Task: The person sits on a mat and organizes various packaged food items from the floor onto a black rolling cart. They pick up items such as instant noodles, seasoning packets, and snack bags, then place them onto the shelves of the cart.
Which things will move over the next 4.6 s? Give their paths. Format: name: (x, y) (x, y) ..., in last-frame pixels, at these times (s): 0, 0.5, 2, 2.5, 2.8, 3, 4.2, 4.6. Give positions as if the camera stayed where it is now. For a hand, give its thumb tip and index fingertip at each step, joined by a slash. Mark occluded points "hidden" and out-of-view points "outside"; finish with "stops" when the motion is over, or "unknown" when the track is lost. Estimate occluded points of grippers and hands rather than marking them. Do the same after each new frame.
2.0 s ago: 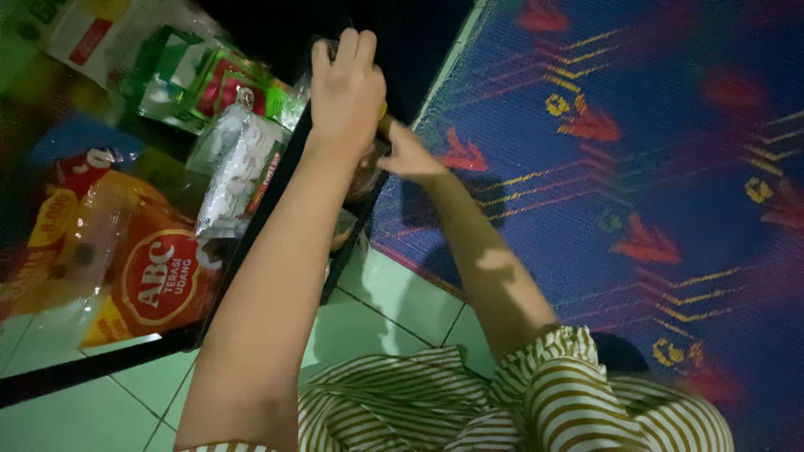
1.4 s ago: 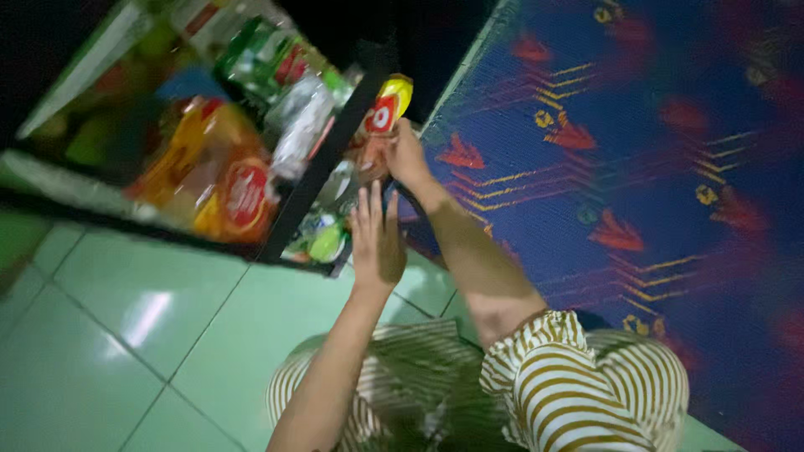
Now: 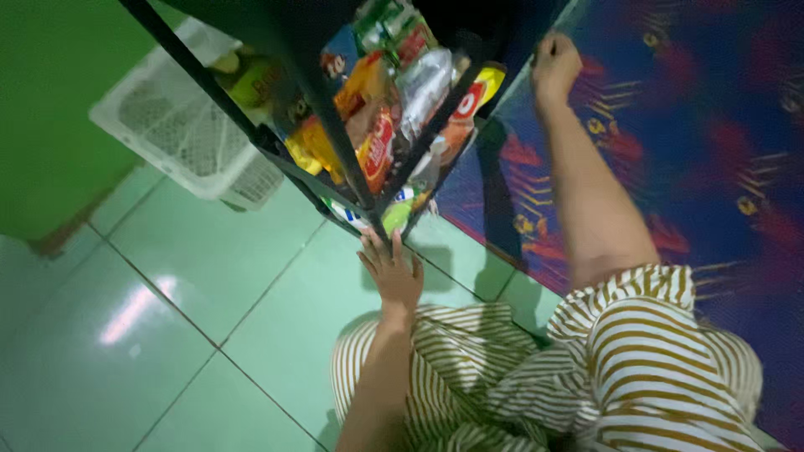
yellow and red Co snack packet: (467, 105) (472, 107) (467, 126) stops
green and white Mama pouch: (387, 211) (387, 211) (387, 211) (387, 211) (391, 203) (391, 202) (382, 179) (382, 179)
left hand: (415, 257)/(395, 231) (417, 256)/(396, 230) (411, 253)/(393, 227) (409, 252)/(390, 227) (367, 232)/(347, 218) (355, 208)/(349, 197) (378, 280)/(344, 283) (462, 269)/(436, 241)
right hand: (547, 42)/(545, 52) (493, 85)/(487, 93) (487, 131)/(506, 113) (455, 146)/(456, 136) (416, 187)/(420, 185) (416, 190)/(417, 189) (374, 195)/(375, 203) (607, 265)/(620, 264)

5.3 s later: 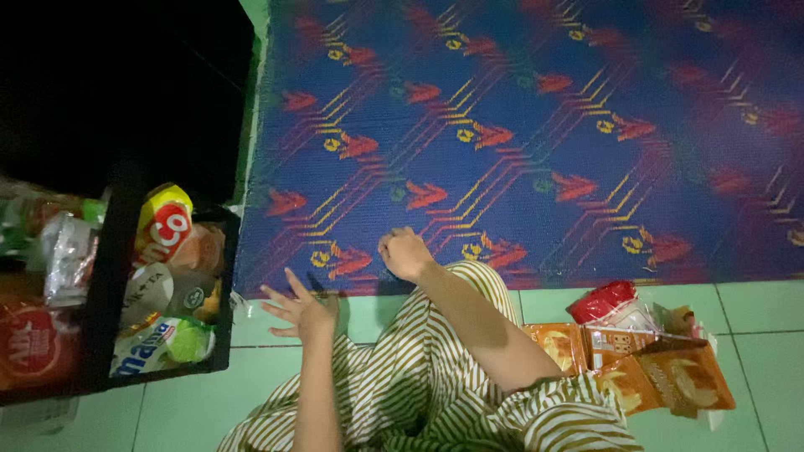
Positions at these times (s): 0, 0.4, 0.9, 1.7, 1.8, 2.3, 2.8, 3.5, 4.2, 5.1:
orange ABC terasi packet: (28, 343) (28, 343) (28, 343) (85, 322) (66, 335) (75, 330) (97, 327) (121, 334) (43, 336) (15, 331)
left hand: (337, 292)/(285, 268) (325, 339)/(284, 319) outside (9, 407)/outside (4, 391)/outside outside/(3, 375) outside/(5, 371) outside/(0, 397) (49, 381)/(17, 373) (76, 369)/(67, 361)
right hand: (385, 250)/(384, 250) (382, 277)/(385, 275) (249, 314)/(247, 308) (66, 273)/(69, 262) (59, 279)/(56, 268) (52, 275)/(26, 279) (52, 279)/(47, 274) (62, 284)/(37, 272) (55, 297)/(39, 271) (34, 296)/(29, 290)

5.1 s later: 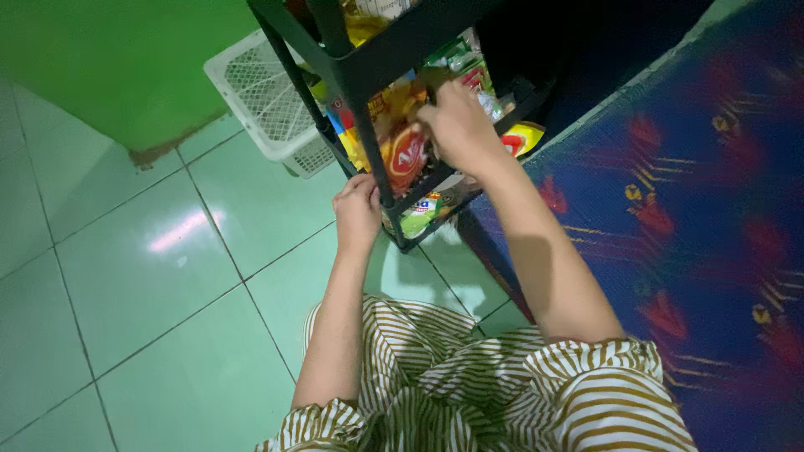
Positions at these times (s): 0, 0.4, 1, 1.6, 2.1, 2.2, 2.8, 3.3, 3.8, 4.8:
orange ABC terasi packet: (404, 151) (403, 157) (393, 159) (393, 159) (393, 159) (393, 159) (393, 159) (393, 159) (393, 159) (413, 135)
silver-white sachet bundle: (490, 108) (475, 110) (435, 133) (450, 114) (464, 108) (458, 111) (435, 124) (478, 87) stops
green seasoning sachets: (460, 63) (460, 63) (460, 63) (460, 63) (460, 63) (460, 63) (460, 63) (416, 70) (414, 70) (442, 50)
left hand: (376, 190)/(377, 179) (369, 191)/(370, 176) (393, 196)/(363, 170) (384, 194)/(372, 189) (383, 193)/(373, 189) (382, 193)/(370, 188) (377, 197)/(366, 194) (378, 200)/(366, 198) (377, 200)/(363, 197) (400, 158)/(351, 142)
right hand: (422, 130)/(424, 123) (421, 136)/(426, 124) (450, 144)/(445, 101) (473, 112)/(462, 91) (486, 105)/(458, 88) (484, 104)/(467, 93) (440, 127)/(444, 94) (408, 116)/(403, 88) (402, 113)/(399, 92) (410, 137)/(425, 105)

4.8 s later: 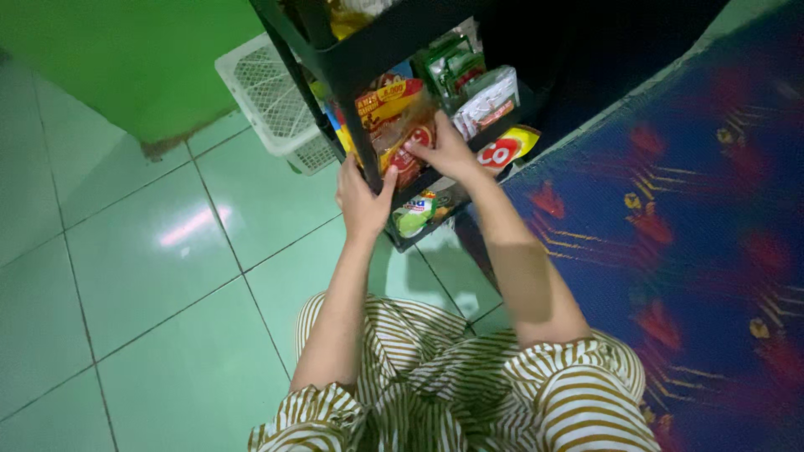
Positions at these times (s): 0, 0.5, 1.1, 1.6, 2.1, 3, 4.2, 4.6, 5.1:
orange ABC terasi packet: (407, 148) (400, 155) (405, 153) (405, 156) (402, 155) (402, 150) (342, 223) (307, 146) (322, 132)
yellow kecap manis pouch: (389, 110) (389, 110) (389, 110) (389, 110) (389, 110) (389, 110) (389, 110) (394, 144) (408, 143)
left hand: (394, 169)/(349, 150) (383, 176)/(366, 169) (359, 179)/(360, 166) (356, 175)/(357, 172) (358, 173)/(360, 167) (358, 184)/(355, 173) (348, 251)/(331, 239) (317, 173)/(287, 161) (381, 151)/(374, 132)
right hand: (408, 147)/(425, 116) (399, 140)/(417, 111) (410, 168)/(433, 111) (410, 171)/(432, 117) (407, 169)/(427, 119) (413, 166)/(433, 118) (403, 144)/(418, 113) (430, 107)/(429, 102) (441, 108)/(439, 102)

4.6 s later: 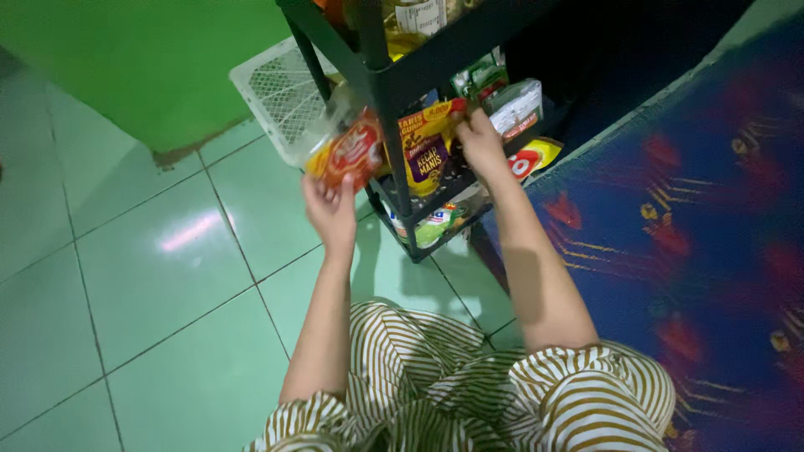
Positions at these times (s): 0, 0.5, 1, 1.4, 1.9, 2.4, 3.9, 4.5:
orange ABC terasi packet: (347, 149) (362, 137) (377, 124) (388, 115) (367, 102) stops
yellow kecap manis pouch: (426, 152) (445, 150) (431, 155) (418, 160) (371, 196) stops
yellow-topped dry noodle pack: (421, 16) (421, 16) (421, 16) (421, 16) (421, 16) (421, 16) outside outside
left hand: (346, 178)/(317, 165) (409, 159)/(402, 140) (373, 177)/(372, 155) (359, 185)/(351, 159) (343, 168)/(306, 137) outside outside outside
right hand: (457, 118)/(456, 113) (469, 120)/(466, 114) (442, 133)/(443, 125) (421, 145)/(424, 124) (421, 159)/(455, 116) outside (309, 14)/outside (327, 39)/outside

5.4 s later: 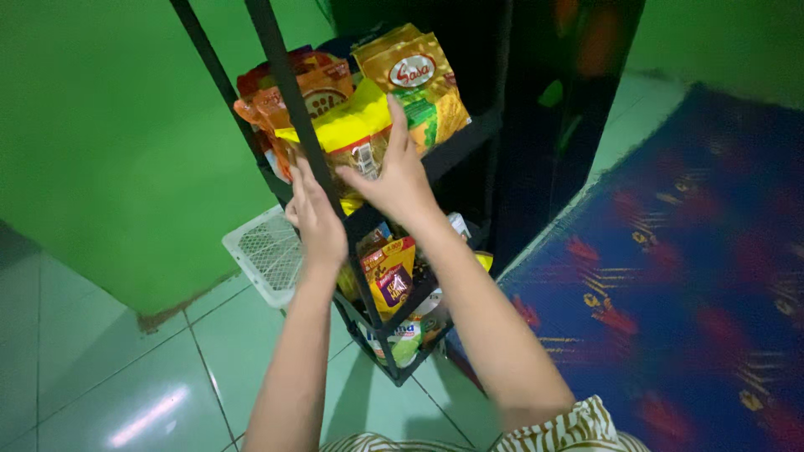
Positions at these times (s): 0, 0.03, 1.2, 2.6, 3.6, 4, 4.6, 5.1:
left hand: (313, 184)/(301, 155) (320, 185)/(301, 154) (383, 277)/(328, 263) (430, 375)/(397, 336) (424, 399)/(405, 350) (461, 355)/(449, 303) (537, 294)/(522, 240) (567, 303)/(560, 246)
right hand: (340, 173)/(396, 94) (343, 176)/(395, 97) (457, 172)/(467, 129) (487, 286)/(494, 277) (450, 311)/(465, 279) (472, 320)/(490, 282) (607, 292)/(622, 240) (601, 292)/(631, 243)

